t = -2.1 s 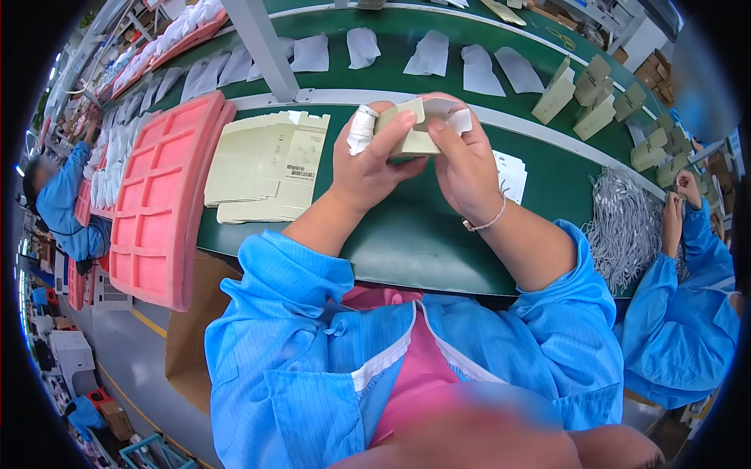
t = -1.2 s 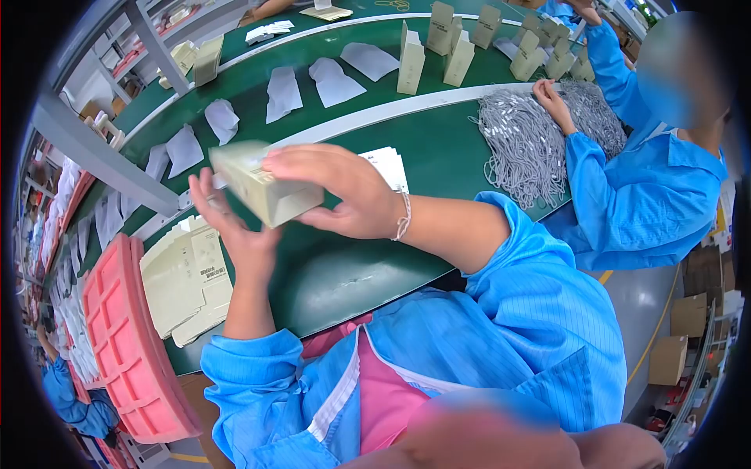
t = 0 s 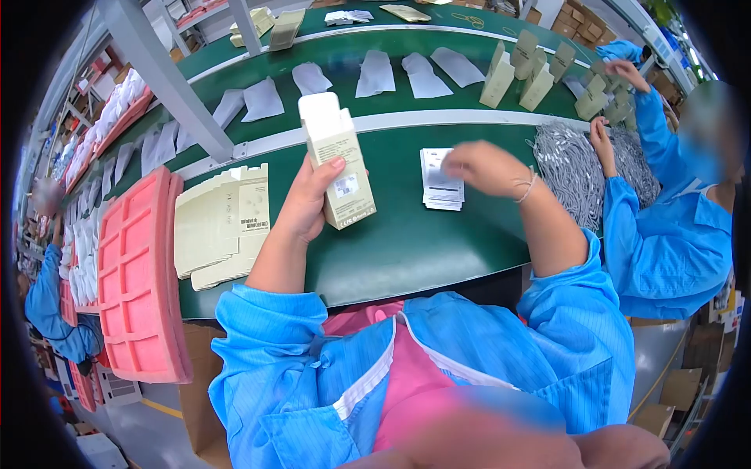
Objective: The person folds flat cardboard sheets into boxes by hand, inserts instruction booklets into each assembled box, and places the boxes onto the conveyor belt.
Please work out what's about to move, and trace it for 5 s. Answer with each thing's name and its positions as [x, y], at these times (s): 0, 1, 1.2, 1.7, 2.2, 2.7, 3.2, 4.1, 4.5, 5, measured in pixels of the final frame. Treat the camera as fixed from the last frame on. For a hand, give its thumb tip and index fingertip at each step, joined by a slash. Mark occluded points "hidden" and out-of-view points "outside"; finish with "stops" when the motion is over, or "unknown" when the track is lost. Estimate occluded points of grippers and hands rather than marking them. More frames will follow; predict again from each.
pale green cardboard box: [338, 164] [396, 73] [422, 75] [433, 67] [455, 68] stops
pale green cardboard box: [246, 220] [246, 220] [280, 193] [285, 210] [278, 177] [289, 189] [293, 212] [293, 168] [315, 172] [350, 179]
white instruction booklet: hidden [442, 178] [442, 178] [442, 178] [442, 178] [442, 178] [442, 178] [442, 178] [434, 177] [319, 165]
left hand: [341, 155]/[346, 144] [301, 165]/[254, 135] [340, 197]/[309, 147] [315, 197]/[288, 135] [341, 174]/[265, 124] [342, 182]/[313, 148] [346, 185]/[315, 150] [302, 148]/[315, 138] [323, 161]/[325, 145] [340, 199]/[338, 162]
right hand: [450, 170]/[443, 165] [409, 73]/[415, 67] [431, 73]/[436, 67] [416, 69]/[423, 41] [352, 141]/[347, 116] [350, 137]/[339, 112] [343, 160]/[324, 146] [432, 213]/[413, 184] [443, 171]/[435, 166] [345, 154]/[339, 149]

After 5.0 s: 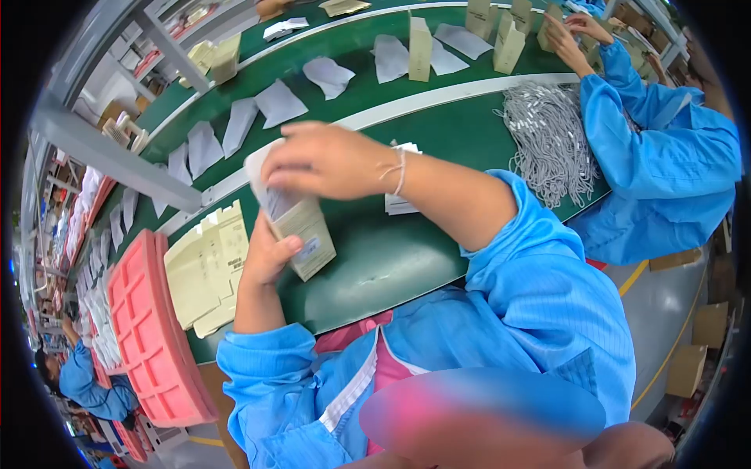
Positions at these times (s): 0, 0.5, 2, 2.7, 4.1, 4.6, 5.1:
pale green cardboard box: [293, 219] [339, 69] [396, 56] stops
pale green cardboard box: [223, 260] [230, 241] [253, 185] [242, 207] [264, 201] [297, 216] [325, 73]
white instruction booklet: hidden [403, 170] [403, 170] [403, 170] [400, 176] [326, 160] hidden
left hand: [295, 237]/[294, 190] [288, 232]/[252, 200] [291, 207]/[221, 172] [282, 221]/[210, 217] [241, 205]/[259, 174] [299, 237]/[311, 200] [251, 224]/[207, 198]
right hand: [285, 192]/[278, 188] [341, 70]/[345, 62] [270, 190]/[255, 150] [260, 198]/[223, 164] [410, 216]/[394, 192] [332, 138]/[316, 133] [334, 73]/[344, 65]

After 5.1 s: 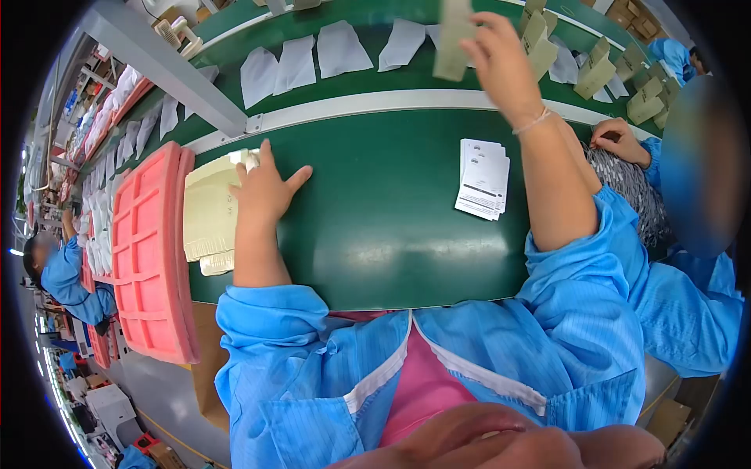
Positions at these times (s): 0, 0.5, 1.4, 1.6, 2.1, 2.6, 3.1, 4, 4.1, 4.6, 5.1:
pale green cardboard box: [453, 41] [484, 50] [577, 95] stops
pale green cardboard box: [232, 205] [306, 182] [304, 189] [304, 189] [304, 189] [304, 189] [306, 181] [303, 154] [329, 151] [364, 155] [345, 151]
left hand: [306, 168]/[263, 126] [329, 172]/[301, 123] [435, 213]/[440, 195] [417, 193]/[432, 178] [434, 266]/[440, 245] [463, 185]/[474, 161] [330, 177]/[289, 137] [318, 140]/[250, 91] [348, 140]/[261, 76] [395, 190]/[322, 98] [371, 163]/[331, 131]
right hand: [462, 45]/[473, 41] [497, 32]/[507, 10] [366, 321]/[351, 325] [364, 294]/[357, 293] [373, 289]/[370, 283] [355, 276]/[354, 272] [366, 243]/[358, 235] [492, 77]/[454, 39] [456, 82]/[411, 35] [369, 181]/[344, 80] [391, 127]/[341, 71]

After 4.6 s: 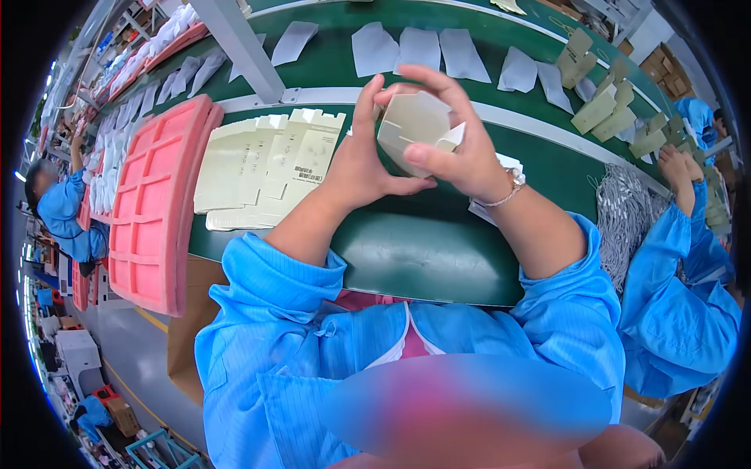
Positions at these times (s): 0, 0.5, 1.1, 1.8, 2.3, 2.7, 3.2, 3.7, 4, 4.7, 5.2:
pale green cardboard box: [417, 131] [406, 120] [402, 131] [375, 121] [393, 127] [415, 154] [382, 122] [377, 125] [395, 132] [448, 85] [569, 99]
pale green cardboard box: [307, 158] [307, 158] [307, 158] [307, 158] [307, 158] [307, 158] [307, 158] [307, 158] [307, 158] [307, 158] [381, 157]
white instruction booklet: [505, 176] [505, 176] [505, 176] [505, 176] [497, 188] [462, 129] [355, 281] [357, 279] [449, 122] hidden hidden
left hand: [426, 179]/[379, 79] [408, 148]/[391, 104] [409, 156]/[378, 95] [371, 100]/[395, 100] [395, 117]/[397, 110] [412, 174]/[424, 133] [395, 114]/[390, 103] [380, 105]/[383, 97] [392, 125]/[402, 105] [399, 129]/[361, 72] [389, 170]/[372, 109]
right hand: [419, 153]/[406, 66] [449, 111]/[410, 57] [409, 135]/[386, 100] [477, 209]/[475, 161] [495, 221]/[495, 202] [506, 95]/[497, 81] [413, 184]/[406, 160] [366, 274]/[348, 247] [451, 133]/[459, 109] [465, 99]/[468, 79] [575, 89]/[587, 80]

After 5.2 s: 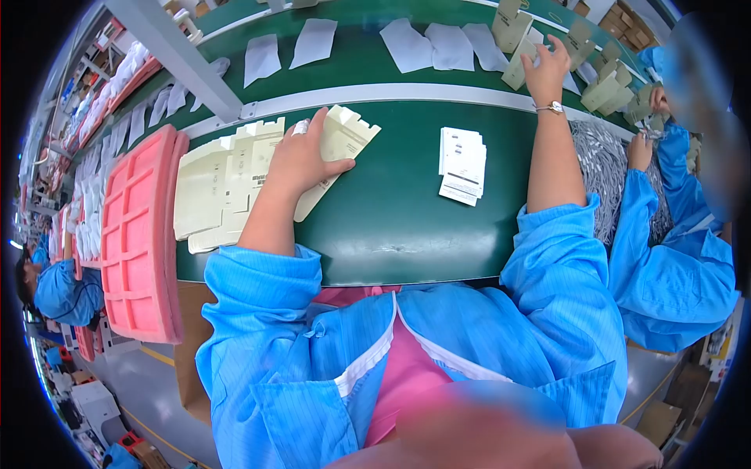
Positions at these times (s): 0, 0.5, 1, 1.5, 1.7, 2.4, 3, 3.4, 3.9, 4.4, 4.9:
pale green cardboard box: [520, 64] [534, 65] [584, 75] stops
pale green cardboard box: [334, 152] [346, 147] [392, 114] [364, 125] [356, 125] [356, 129] [354, 135] [342, 77] [312, 78] [306, 103] [314, 119]
left hand: [349, 165]/[324, 110] [352, 163]/[337, 103] [383, 166]/[325, 79] [359, 161]/[305, 103] [352, 171]/[305, 110] [310, 159]/[329, 118] [291, 162]/[333, 139] [231, 126]/[262, 101] [262, 107]/[298, 100] [306, 106]/[315, 99] [335, 112]/[337, 103]
right hand: [525, 53]/[535, 42] [551, 45]/[564, 36] [350, 159]/[370, 58] [367, 129]/[355, 77] [389, 104]/[357, 65] [369, 127]/[333, 108] [363, 141]/[334, 110] [385, 126]/[378, 77] [360, 171]/[335, 160] [447, 185]/[417, 132] [464, 204]/[461, 185]

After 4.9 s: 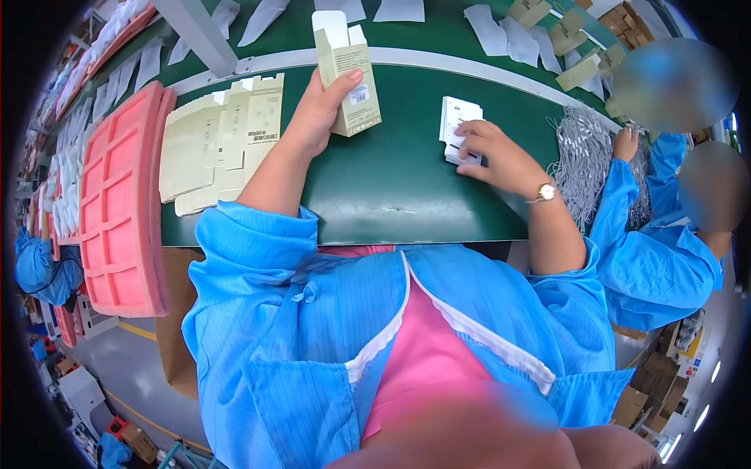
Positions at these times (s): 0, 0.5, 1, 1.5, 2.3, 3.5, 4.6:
pale green cardboard box: [347, 76] [374, 107] [452, 3] [482, 13] stops
pale green cardboard box: [258, 129] [258, 129] [250, 116] [289, 107] [383, 71] [346, 120] [371, 108]
white instruction booklet: [462, 129] [409, 77] hidden hidden hidden hidden hidden
left hand: [356, 72]/[351, 63] [392, 133]/[390, 80] [312, 109]/[285, 66] [326, 105]/[319, 50] [400, 132]/[351, 37] [387, 135]/[374, 70] [360, 83]/[381, 82]
right hand: [466, 170]/[465, 153] [415, 66]/[404, 51] [467, 7]/[473, 2] [400, 68]/[393, 48] [400, 134]/[424, 5] [385, 92]/[367, 66] [465, 166]/[459, 147]

